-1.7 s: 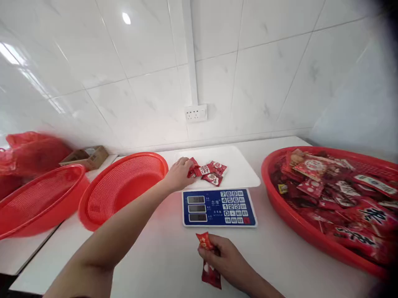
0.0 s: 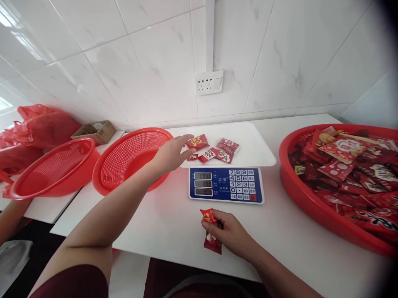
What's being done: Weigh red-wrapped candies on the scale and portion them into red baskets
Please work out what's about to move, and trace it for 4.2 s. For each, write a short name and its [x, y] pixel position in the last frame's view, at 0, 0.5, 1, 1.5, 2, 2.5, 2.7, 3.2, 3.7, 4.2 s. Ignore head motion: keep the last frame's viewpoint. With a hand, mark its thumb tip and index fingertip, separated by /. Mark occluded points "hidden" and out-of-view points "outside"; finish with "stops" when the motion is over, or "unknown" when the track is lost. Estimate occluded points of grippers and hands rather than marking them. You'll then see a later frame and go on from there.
small red candy: [192, 156] [192, 158] [203, 158] [199, 154] [199, 154] [183, 150] [177, 148] [166, 145] hidden hidden
red and white candy: [208, 155] [208, 155] [208, 155] [208, 155] [208, 155] [208, 155] [212, 151] [163, 147] hidden hidden
left hand: [195, 150]/[193, 138] [194, 161]/[195, 146] [204, 154]/[205, 145] [190, 192]/[193, 187] [211, 227]/[209, 226] [214, 164]/[211, 152] [210, 157]/[206, 156] [160, 148]/[162, 150] [233, 165]/[231, 139] [221, 143]/[221, 141]
right hand: [201, 222]/[213, 230] [202, 223]/[213, 231] [201, 221]/[215, 230] [201, 225]/[212, 234] [204, 228]/[207, 239] [203, 221]/[217, 232] [203, 223]/[215, 234] [204, 226]/[214, 237] [203, 224]/[212, 236] [201, 226]/[209, 238]

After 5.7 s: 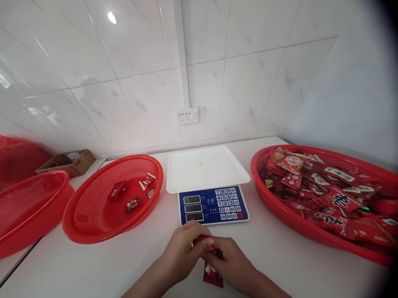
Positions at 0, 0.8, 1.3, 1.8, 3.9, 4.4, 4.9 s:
small orange-red candy: [210, 248] [202, 232] [200, 169] [189, 170] stops
dark red packet with nut picture: [213, 273] [216, 264] [210, 190] [199, 173] stops
left hand: [210, 238]/[214, 245] [197, 228]/[197, 230] [188, 214]/[195, 215] [191, 217]/[200, 221] [203, 228]/[210, 231] [202, 227]/[209, 230] [204, 232]/[211, 234]
right hand: [199, 250]/[202, 259] [199, 236]/[198, 253] [200, 174]/[202, 182] [211, 166]/[209, 158] [267, 185]/[259, 178] unknown

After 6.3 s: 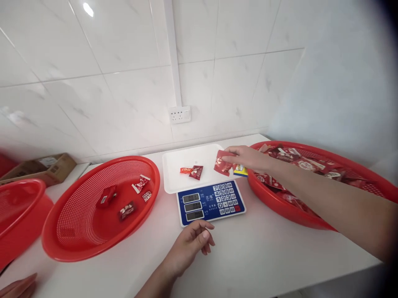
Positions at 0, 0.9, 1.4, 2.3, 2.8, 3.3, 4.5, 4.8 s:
square red packet: [223, 162] [204, 175] stops
small yellow candy: [240, 171] [303, 177] [303, 177] [303, 177] [235, 170] hidden hidden hidden
dark red oblong packet: hidden hidden hidden [268, 157] [213, 166] stops
red packet with black character: hidden hidden hidden hidden hidden hidden [253, 162] [200, 163]
left hand: [209, 230]/[213, 230] [212, 231]/[217, 232] [213, 230]/[218, 231] [215, 236]/[219, 235] [212, 234]/[215, 232] [213, 232]/[217, 232] [215, 231]/[217, 231] [211, 229]/[213, 228]
right hand: [220, 157]/[221, 158] [272, 159]/[266, 158] [282, 178]/[268, 169] [261, 162]/[258, 163] [221, 159]/[217, 155] [294, 166]/[279, 157] [251, 171]/[253, 168] [197, 173]/[201, 166]

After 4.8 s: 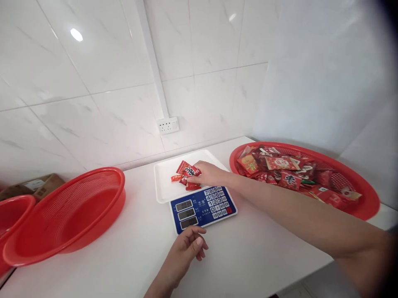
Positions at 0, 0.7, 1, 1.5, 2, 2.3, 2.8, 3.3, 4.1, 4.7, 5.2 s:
red packet with black character: [188, 171] [172, 186] [177, 181] [180, 178] stops
red packet with white label: hidden hidden hidden hidden hidden hidden hidden [272, 154] [218, 240] [190, 165] [190, 165]
left hand: [203, 235]/[206, 234] [205, 239]/[208, 237] [204, 239]/[209, 237] [205, 239]/[209, 237] [206, 239]/[211, 237] [206, 237]/[211, 237] [205, 237]/[210, 236] [206, 240]/[210, 238] [207, 245]/[207, 254] [212, 251]/[213, 250] [215, 255]/[216, 250]
right hand: [186, 181]/[191, 174] [168, 190]/[168, 176] [170, 188]/[168, 184] [182, 181]/[180, 167] [282, 170]/[273, 154] [285, 168]/[276, 164] [281, 171]/[273, 163] [259, 157]/[253, 152] [217, 227]/[229, 241] [209, 204]/[207, 207] [219, 245]/[219, 249]

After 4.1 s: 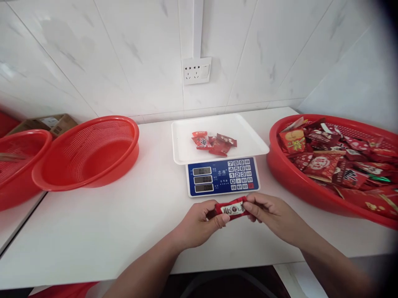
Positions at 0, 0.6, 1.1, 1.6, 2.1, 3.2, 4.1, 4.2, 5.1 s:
small orange-red candy: [200, 134] [200, 134] [200, 134] [200, 134] [200, 134] hidden [184, 148] [185, 149] hidden
red packet with white label: [232, 209] [214, 129] stops
red perforated basket: [88, 153] [88, 153] [88, 153] [88, 153] [95, 154] [122, 152] stops
left hand: [230, 216]/[224, 221] [234, 222]/[231, 219] [235, 226]/[234, 219] [226, 219]/[227, 210] [130, 167]/[121, 163] [200, 148]/[203, 137] [189, 151]/[183, 150] [185, 150]/[182, 150] [165, 172]/[157, 143]
right hand: [244, 201]/[251, 216] [237, 176]/[231, 177] [238, 216]/[233, 217] [234, 212]/[230, 215] [233, 219]/[229, 220] [233, 216]/[226, 214] [231, 214]/[224, 212] stops

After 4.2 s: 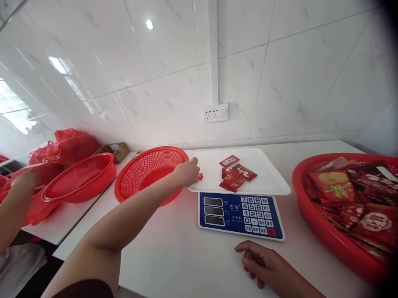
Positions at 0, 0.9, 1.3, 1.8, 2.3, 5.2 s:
square red packet: [232, 180] [232, 180] [232, 180] [225, 170] [218, 159] hidden
dark red oblong packet: [246, 172] [246, 172] [246, 172] [249, 174] [223, 160] hidden
red packet with white label: [229, 161] [229, 161] [229, 161] [228, 159] [224, 153] [161, 184]
left hand: [198, 178]/[196, 178] [177, 194]/[177, 169] [221, 179]/[219, 159] [253, 179]/[246, 172] [224, 157]/[219, 153] [212, 180]/[212, 174]

